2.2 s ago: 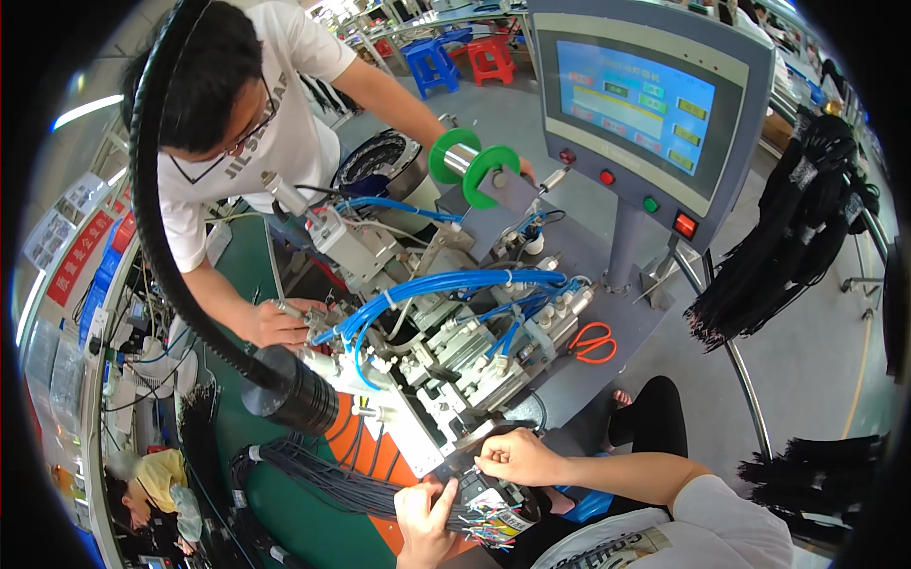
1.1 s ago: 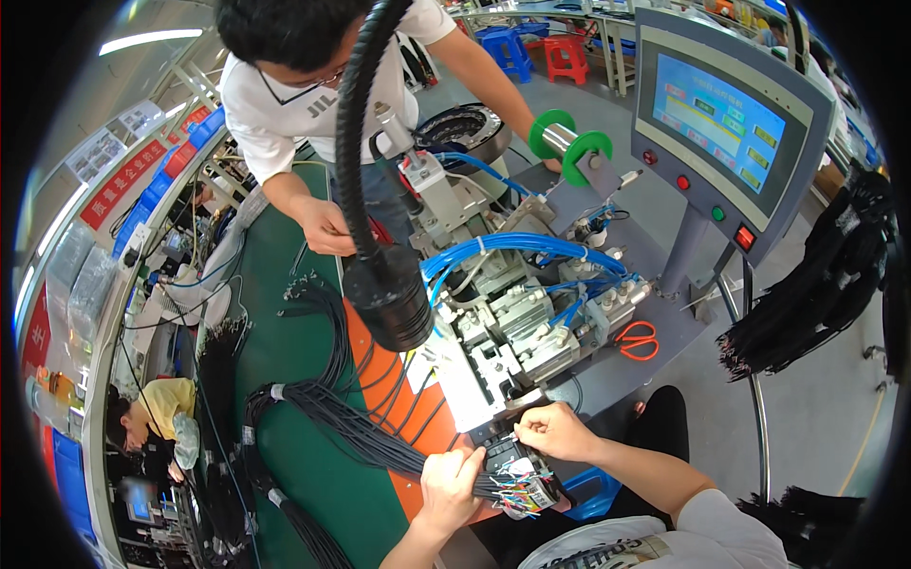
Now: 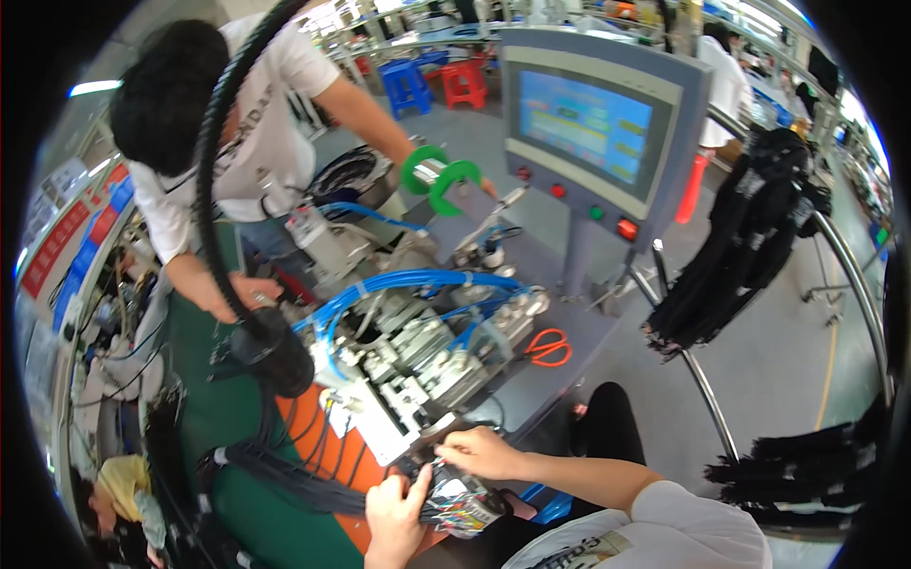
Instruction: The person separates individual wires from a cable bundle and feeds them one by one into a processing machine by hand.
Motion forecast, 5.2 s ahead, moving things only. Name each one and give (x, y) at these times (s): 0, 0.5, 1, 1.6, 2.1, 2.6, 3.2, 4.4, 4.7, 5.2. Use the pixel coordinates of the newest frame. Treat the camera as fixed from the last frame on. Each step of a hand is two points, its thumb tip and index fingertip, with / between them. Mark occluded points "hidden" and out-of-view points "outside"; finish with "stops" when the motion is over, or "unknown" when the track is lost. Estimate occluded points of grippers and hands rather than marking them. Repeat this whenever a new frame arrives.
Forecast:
right hand: (437, 453)/(451, 459) (440, 454)/(457, 464) (441, 454)/(457, 464) (443, 453)/(457, 465) (439, 456)/(454, 466) (442, 454)/(460, 463) (494, 434)/(493, 451) outside outside/(431, 565) (518, 561)/(522, 555)

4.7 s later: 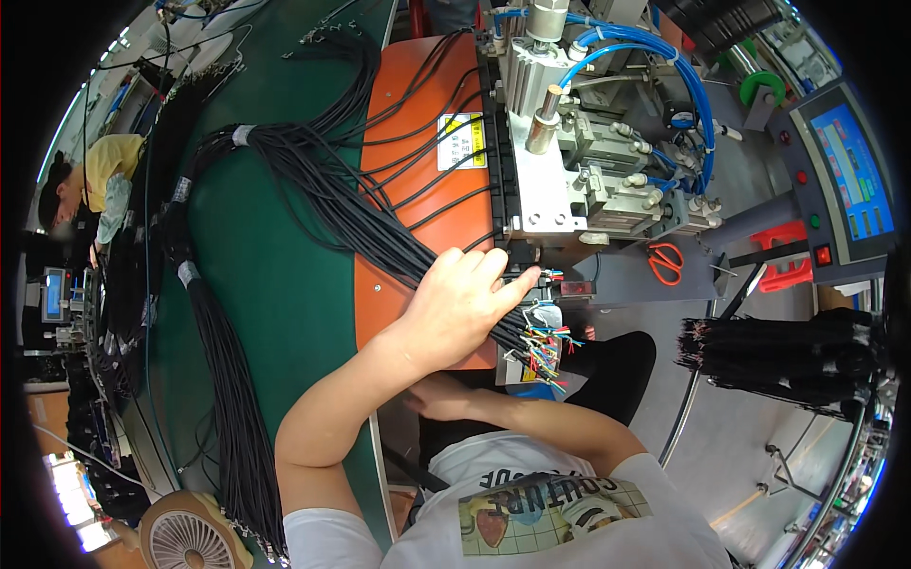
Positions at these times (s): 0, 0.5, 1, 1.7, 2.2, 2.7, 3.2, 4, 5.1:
bundle of black cables with colored wire ends: (349, 213) (344, 214) (343, 218) (345, 203) (345, 205) (362, 190) (365, 196) (358, 206) (360, 208)
single black cable with colored wire ends: hidden hidden hidden hidden hidden (513, 294) (534, 300) (529, 304) (535, 289)
left hand: (499, 297)/(532, 274) (499, 295)/(535, 271) (491, 313)/(524, 281) (491, 283)/(501, 273) (469, 320)/(485, 286) (481, 320)/(484, 293) (517, 328)/(518, 304) (517, 328)/(522, 307) (510, 332)/(543, 287)
right hand: (409, 402)/(388, 379) (479, 433)/(483, 429) (557, 365)/(552, 367) (560, 254)/(557, 265) (548, 285)/(548, 289) (540, 323)/(538, 291) (551, 308)/(542, 285) (547, 305)/(553, 303) (552, 305)/(554, 291)

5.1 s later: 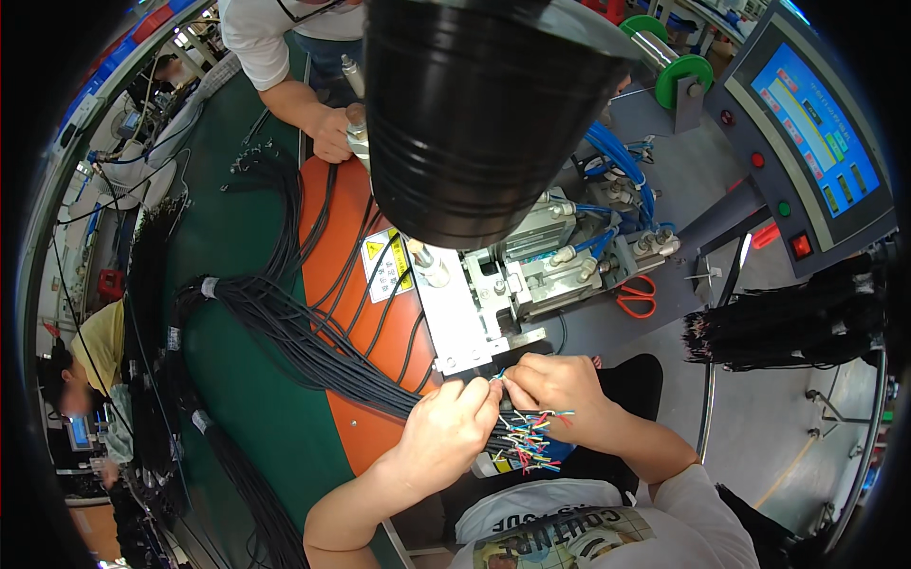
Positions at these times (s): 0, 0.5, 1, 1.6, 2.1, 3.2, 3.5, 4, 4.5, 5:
bundle of black cables with colored wire ends: (316, 356) (313, 349) (312, 347) (311, 350) (313, 336) (314, 347) stops
left hand: (481, 427)/(501, 381) (478, 415)/(501, 378) (439, 418)/(448, 402) (437, 408)/(440, 393) (465, 421)/(452, 415) (488, 432)/(481, 403) (482, 426)/(480, 396) (481, 428)/(484, 382) (481, 433)/(490, 382) (477, 422)/(495, 381)
right hand: (516, 391)/(516, 377) (511, 381)/(514, 372) (496, 379)/(503, 375) (501, 382)/(507, 379) (497, 414)/(484, 387) (507, 396)/(495, 394) (504, 391)/(513, 387) (512, 387)/(516, 383) stops

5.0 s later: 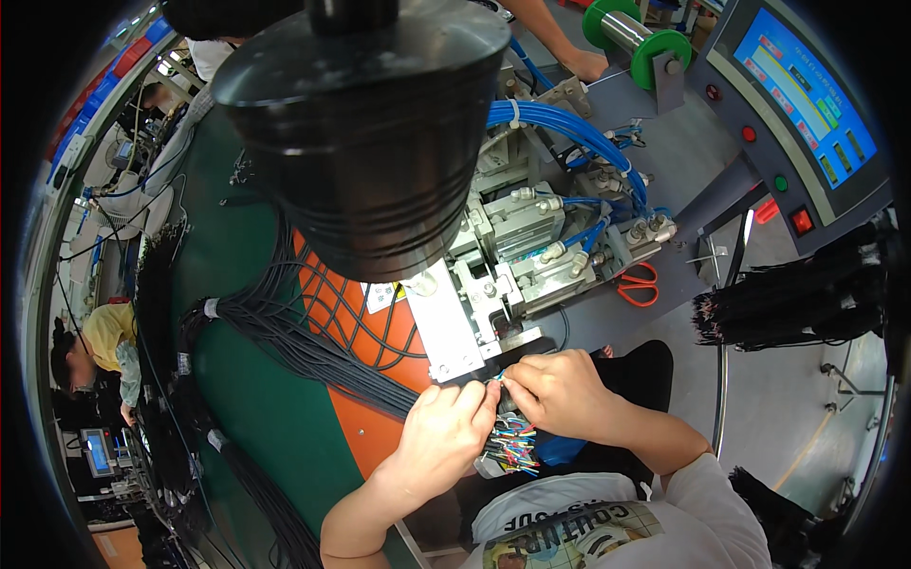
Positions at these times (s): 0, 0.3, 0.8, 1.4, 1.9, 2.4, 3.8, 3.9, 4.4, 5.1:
single black cable with colored wire ends: hidden hidden hidden (466, 407) (485, 405) (481, 397) (491, 386) stops
left hand: (480, 424)/(494, 383) (479, 425)/(494, 384) (470, 422)/(489, 386) (452, 423)/(446, 402) (487, 422)/(479, 403) (490, 424)/(479, 402) (484, 431)/(485, 385) (484, 431)/(485, 384) (481, 437)/(484, 388) (478, 425)/(493, 385)
right hand: (512, 386)/(517, 382) (510, 386)/(513, 376) (504, 381)/(511, 379) (500, 429)/(486, 402) (507, 408)/(491, 391) (496, 403)/(491, 383) (507, 387)/(514, 383) (508, 386)/(513, 382) (507, 387)/(512, 381) (510, 394)/(515, 385)

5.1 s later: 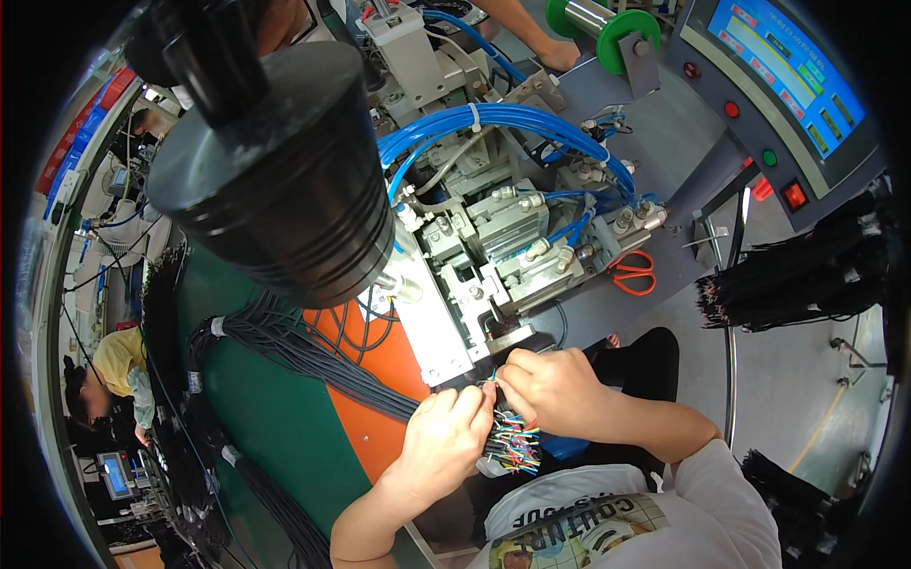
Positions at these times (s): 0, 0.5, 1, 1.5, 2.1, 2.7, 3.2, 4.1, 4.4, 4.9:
left hand: (478, 425)/(491, 385) (478, 427)/(490, 386) (478, 424)/(492, 386) (478, 426)/(491, 386) (479, 419)/(491, 383) (478, 419)/(492, 383) (479, 419)/(491, 384) (445, 425)/(449, 401) (445, 430)/(448, 403) (451, 429)/(449, 400)
right hand: (509, 393)/(514, 384) (506, 387)/(509, 380) (507, 384)/(508, 375) (505, 387)/(503, 374) (506, 384)/(504, 372) (516, 376)/(515, 369) (515, 379)/(506, 376) (496, 374)/(507, 373) stops

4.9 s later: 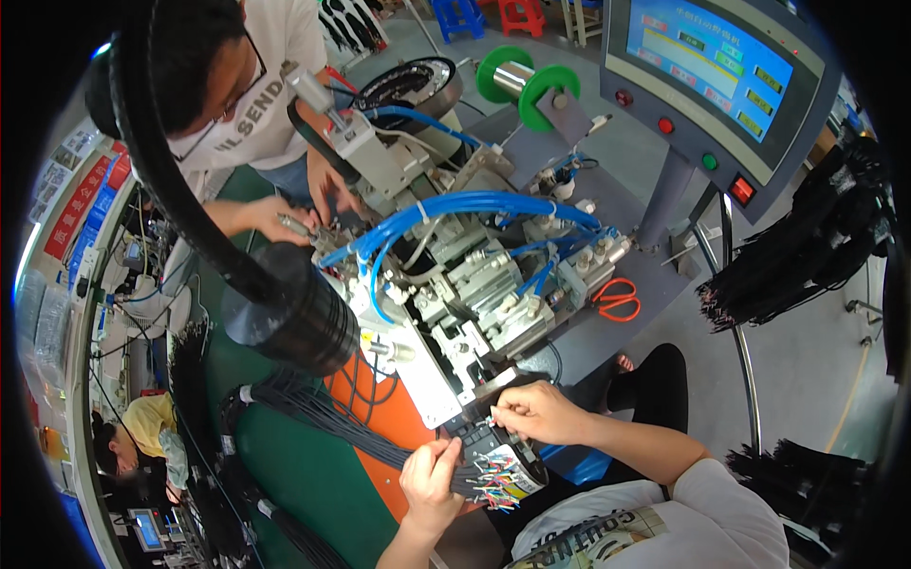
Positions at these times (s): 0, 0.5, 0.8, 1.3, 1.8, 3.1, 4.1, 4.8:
single black cable with colored wire ends: hidden hidden hidden hidden (468, 445) (490, 424) stops
left hand: (464, 469)/(457, 443) (466, 470)/(459, 444) (465, 473)/(459, 444) (461, 453)/(454, 441) (480, 472)/(458, 447) (495, 459)/(483, 429) (496, 475)/(487, 430) (484, 463)/(492, 424)
right hand: (494, 416)/(509, 424) (498, 419)/(502, 414) (495, 420)/(505, 418) (502, 434)/(501, 420) (495, 462)/(475, 433) (505, 422)/(512, 418) (510, 427)/(509, 417) (507, 419)/(506, 410)

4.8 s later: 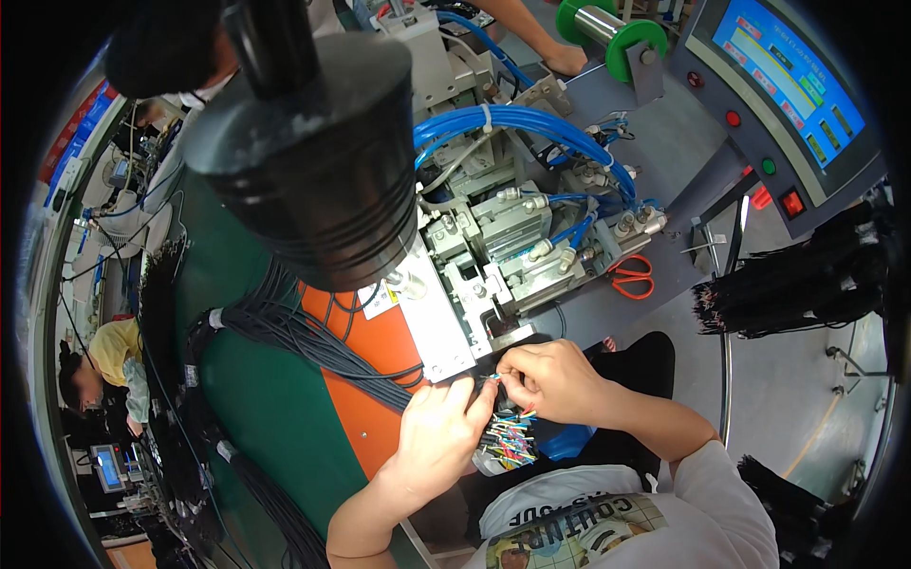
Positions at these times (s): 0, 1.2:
left hand: (475, 424)/(491, 382) (484, 430)/(473, 405)
right hand: (507, 379)/(508, 370) (503, 394)/(488, 384)

